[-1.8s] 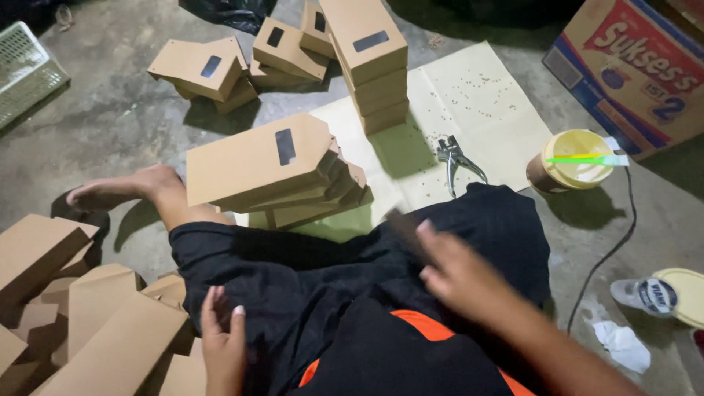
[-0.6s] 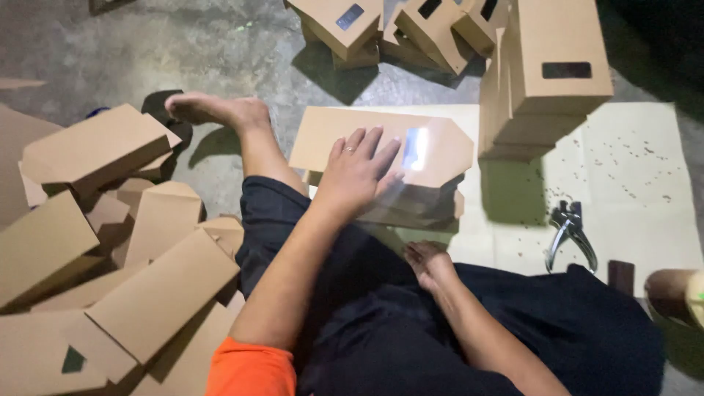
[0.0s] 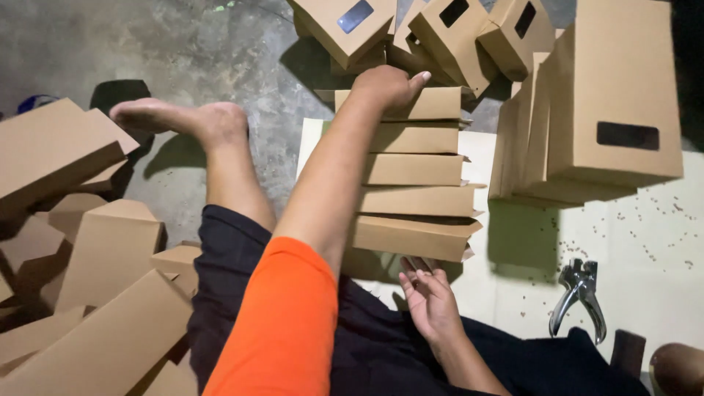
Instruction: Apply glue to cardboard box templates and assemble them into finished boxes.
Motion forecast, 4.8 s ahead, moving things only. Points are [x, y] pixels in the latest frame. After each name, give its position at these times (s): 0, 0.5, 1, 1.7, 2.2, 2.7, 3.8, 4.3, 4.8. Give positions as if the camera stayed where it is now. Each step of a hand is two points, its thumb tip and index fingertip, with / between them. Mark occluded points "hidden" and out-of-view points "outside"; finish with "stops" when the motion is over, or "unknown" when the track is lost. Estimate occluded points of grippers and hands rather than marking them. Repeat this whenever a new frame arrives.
brown cardboard window box: [401, 105] [365, 112] [365, 104] stops
brown cardboard window box: [401, 139] [372, 138] stops
brown cardboard window box: [404, 169] [375, 168] [374, 162] stops
brown cardboard window box: [412, 200] [387, 198] [381, 200] [373, 196] [373, 195] [381, 193] stops
brown cardboard window box: [409, 236] [378, 226] [370, 230] [367, 224] [373, 225] [382, 221] stops
left hand: [426, 73]/[402, 101] [395, 86]/[370, 107] [284, 130]/[265, 118] [290, 163]/[284, 163] [290, 160]/[297, 164] [291, 168]/[275, 156] [402, 316]/[377, 310] [404, 307]/[387, 301] [399, 310]/[392, 297]
right hand: [417, 274]/[436, 284] [394, 257]/[412, 264] [398, 274]/[399, 267] [367, 223]/[393, 191] [359, 222]/[388, 190] [369, 236]/[390, 202] [460, 338]/[479, 339] [470, 336]/[476, 316] [460, 327]/[465, 334]

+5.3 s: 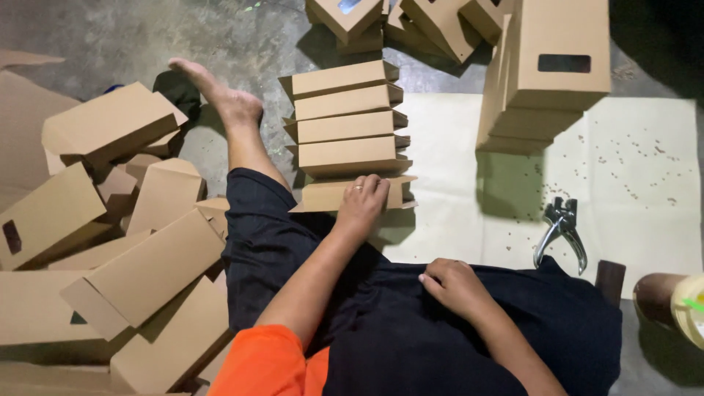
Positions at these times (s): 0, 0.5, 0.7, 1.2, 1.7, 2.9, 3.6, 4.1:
brown cardboard window box: [352, 196] [407, 242] [405, 254] [388, 261] [389, 277] [361, 205] [430, 252] [406, 245]
left hand: [380, 205]/[383, 181] [374, 254]/[363, 211] [369, 263]/[360, 210] [353, 284]/[354, 218] [356, 281]/[357, 255] [271, 143]/[292, 143] [383, 233]/[383, 245] [373, 261]/[381, 228]
right hand: [421, 278]/[432, 286] [466, 259]/[475, 199] [434, 263]/[450, 197] [423, 285]/[431, 219] [425, 285]/[421, 259] [414, 224]/[398, 224] [453, 269]/[450, 232] [431, 268]/[430, 228]

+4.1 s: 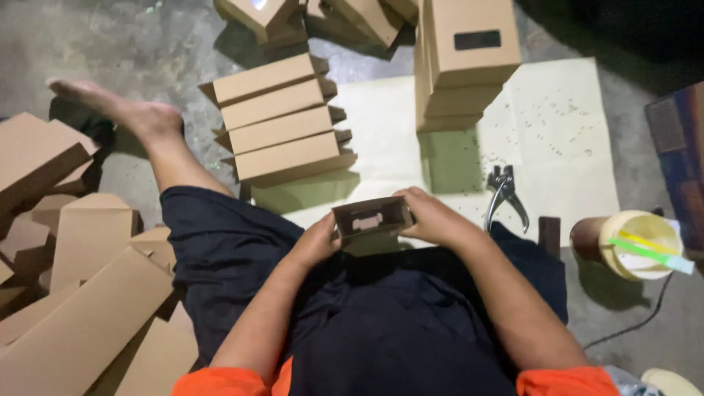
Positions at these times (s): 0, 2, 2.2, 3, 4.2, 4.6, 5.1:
brown cardboard window box: [373, 222] [392, 206] [398, 206] [405, 199] [378, 188] [391, 186] [386, 195]
dark wooden pressing stick: [549, 235] hidden [488, 186] [404, 154] [397, 144] [393, 145] [408, 151]
left hand: [343, 244]/[346, 210] [365, 235]/[363, 206] [374, 234]/[368, 206] [383, 230]/[368, 195] [368, 201]/[358, 174] [367, 191]/[388, 170] [381, 242]/[354, 191]

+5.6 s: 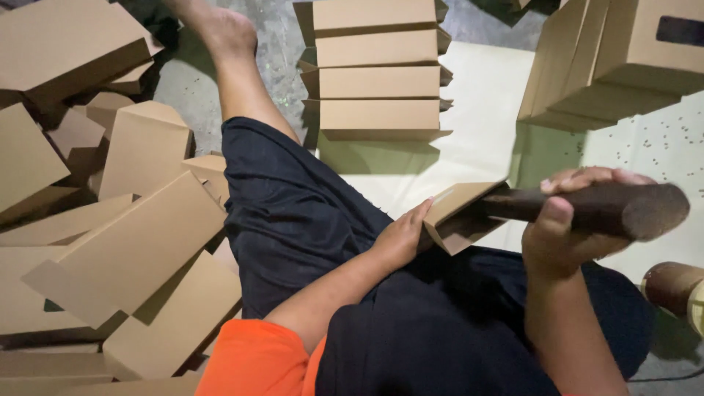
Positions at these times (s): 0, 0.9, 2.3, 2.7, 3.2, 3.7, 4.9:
dark wooden pressing stick: [583, 208] [597, 223] [541, 271] [577, 274] [553, 252] [589, 222] [575, 276]
right hand: [638, 213]/[667, 195] [578, 213]/[638, 191] [505, 254]/[564, 241] [596, 274]/[589, 268] [524, 237]/[576, 236] [606, 206]/[614, 223] [537, 261]/[617, 261]

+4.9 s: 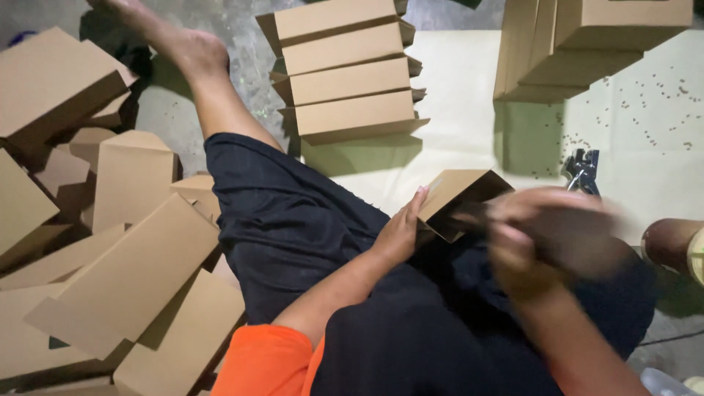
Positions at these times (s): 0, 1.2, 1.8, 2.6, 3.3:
dark wooden pressing stick: [544, 231] [560, 177] [555, 191] [525, 232] [579, 203]
left hand: [417, 228]/[420, 190] [416, 232]/[420, 195] [421, 232]/[418, 192] [430, 233]/[421, 190] [423, 238]/[418, 197]
right hand: [509, 222]/[579, 209] [550, 168]/[597, 147] [536, 179]/[599, 148] [565, 232]/[549, 232] [568, 173]/[626, 147]

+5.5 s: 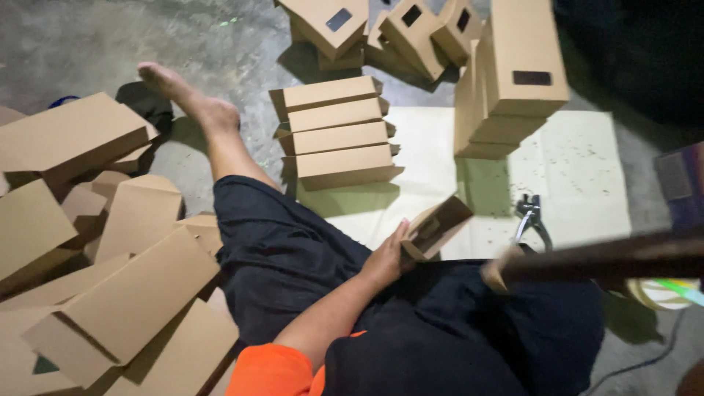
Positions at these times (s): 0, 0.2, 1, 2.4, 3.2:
brown cardboard window box: [436, 229] [416, 211] [395, 222] [369, 219] [380, 207]
left hand: [414, 265]/[404, 222] [412, 254]/[393, 223] [352, 204]/[372, 210] [393, 232]/[389, 190] [406, 235]/[409, 200]

